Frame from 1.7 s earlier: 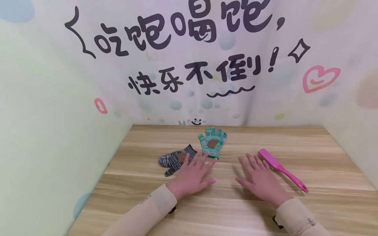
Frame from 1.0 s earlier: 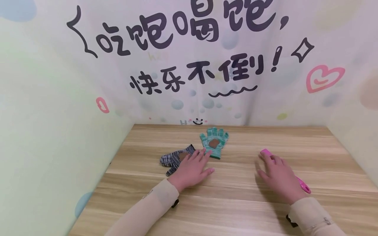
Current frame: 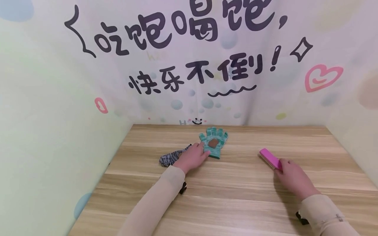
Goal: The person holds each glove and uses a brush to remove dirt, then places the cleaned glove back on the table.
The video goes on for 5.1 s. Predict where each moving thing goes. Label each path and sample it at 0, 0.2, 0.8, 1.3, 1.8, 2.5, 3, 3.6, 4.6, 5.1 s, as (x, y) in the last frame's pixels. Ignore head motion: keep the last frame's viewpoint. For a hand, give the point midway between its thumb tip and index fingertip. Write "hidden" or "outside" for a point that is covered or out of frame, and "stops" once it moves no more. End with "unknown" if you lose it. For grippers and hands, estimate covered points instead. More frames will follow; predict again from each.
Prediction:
teal knit glove: (214, 142) (214, 142) (214, 142) (215, 142) (215, 143) (214, 143) (216, 144) (217, 145) (212, 149) (217, 158)
pink cleaning brush: (280, 168) (280, 167) (283, 167) (281, 168) (278, 169) (274, 171) (269, 172) (264, 174) (254, 173) (250, 173)
brown dirt patch: (213, 143) (213, 143) (214, 143) (214, 143) (214, 143) (213, 143) (215, 144) (217, 144) (212, 148) (218, 156)
left hand: (206, 147) (206, 146) (205, 148) (204, 147) (204, 148) (206, 143) (209, 143) (209, 140) (203, 141) (214, 148)
right hand: (276, 168) (277, 168) (277, 168) (276, 170) (274, 170) (269, 172) (264, 173) (260, 175) (250, 175) (245, 173)

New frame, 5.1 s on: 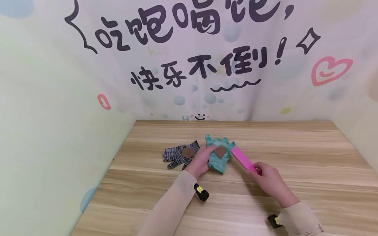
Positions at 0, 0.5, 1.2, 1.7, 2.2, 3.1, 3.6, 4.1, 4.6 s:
teal knit glove: (220, 154) (224, 163) (230, 164) (230, 164) (229, 165) (224, 163) (223, 163) (223, 163) (226, 165)
pink cleaning brush: (253, 169) (244, 166) (238, 165) (237, 166) (236, 166) (238, 165) (242, 165) (243, 164) (237, 165)
brown dirt patch: (220, 152) (225, 160) hidden hidden hidden hidden (227, 161) (227, 160) hidden
left hand: (217, 144) (224, 152) (227, 153) (225, 153) (224, 153) (220, 152) (216, 151) (217, 151) (222, 154)
right hand: (248, 170) (241, 168) (232, 163) (231, 166) (230, 166) (233, 167) (236, 166) (237, 162) (231, 165)

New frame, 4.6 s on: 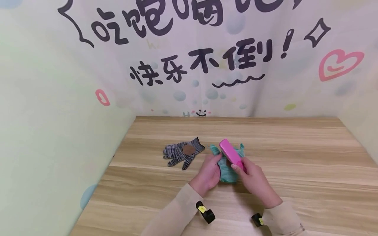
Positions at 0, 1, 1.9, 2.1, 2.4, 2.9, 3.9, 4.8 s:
teal knit glove: (227, 164) (223, 160) (224, 160) (225, 161) (227, 162) (225, 161) (221, 158) (220, 157)
left hand: (224, 152) (216, 147) (219, 148) (221, 149) (222, 149) (220, 148) (216, 146) (213, 145)

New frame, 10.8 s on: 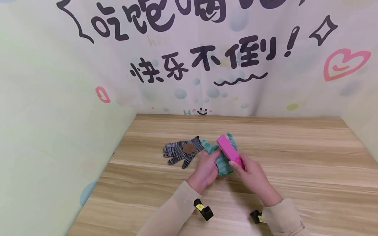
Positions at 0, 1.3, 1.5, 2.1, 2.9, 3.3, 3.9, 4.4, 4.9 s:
teal knit glove: (223, 157) (222, 155) (222, 155) (223, 156) (226, 156) (229, 154) (231, 153) (233, 155) (227, 156)
pink cleaning brush: (236, 159) (245, 157) (245, 156) (242, 157) (247, 157) (253, 156) (255, 154) (252, 154) (256, 152)
brown dirt patch: hidden (231, 155) (231, 155) (233, 156) (236, 156) (239, 153) (243, 152) (242, 149) (241, 147)
left hand: (221, 145) (218, 144) (218, 144) (219, 144) (222, 144) (224, 143) (226, 143) (229, 144) (224, 147)
right hand: (231, 160) (239, 159) (239, 158) (235, 159) (242, 159) (247, 157) (250, 155) (247, 155) (250, 156)

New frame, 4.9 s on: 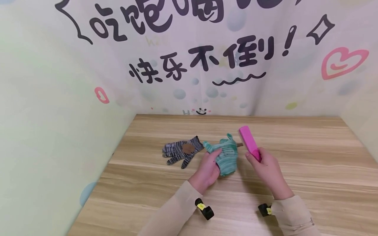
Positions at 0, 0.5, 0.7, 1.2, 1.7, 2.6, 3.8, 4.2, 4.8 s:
teal knit glove: (226, 155) (228, 162) (227, 164) (232, 166) (232, 166) (233, 170) (233, 167) (233, 165) (230, 165)
pink cleaning brush: (255, 151) (248, 155) (242, 156) (229, 162) (228, 162) (236, 158) (246, 155) (251, 154) (254, 157)
left hand: (223, 146) (223, 149) (224, 150) (225, 151) (226, 153) (232, 157) (229, 161) (223, 156) (223, 154)
right hand: (249, 155) (243, 161) (238, 163) (224, 163) (224, 164) (229, 161) (238, 155) (242, 153) (242, 159)

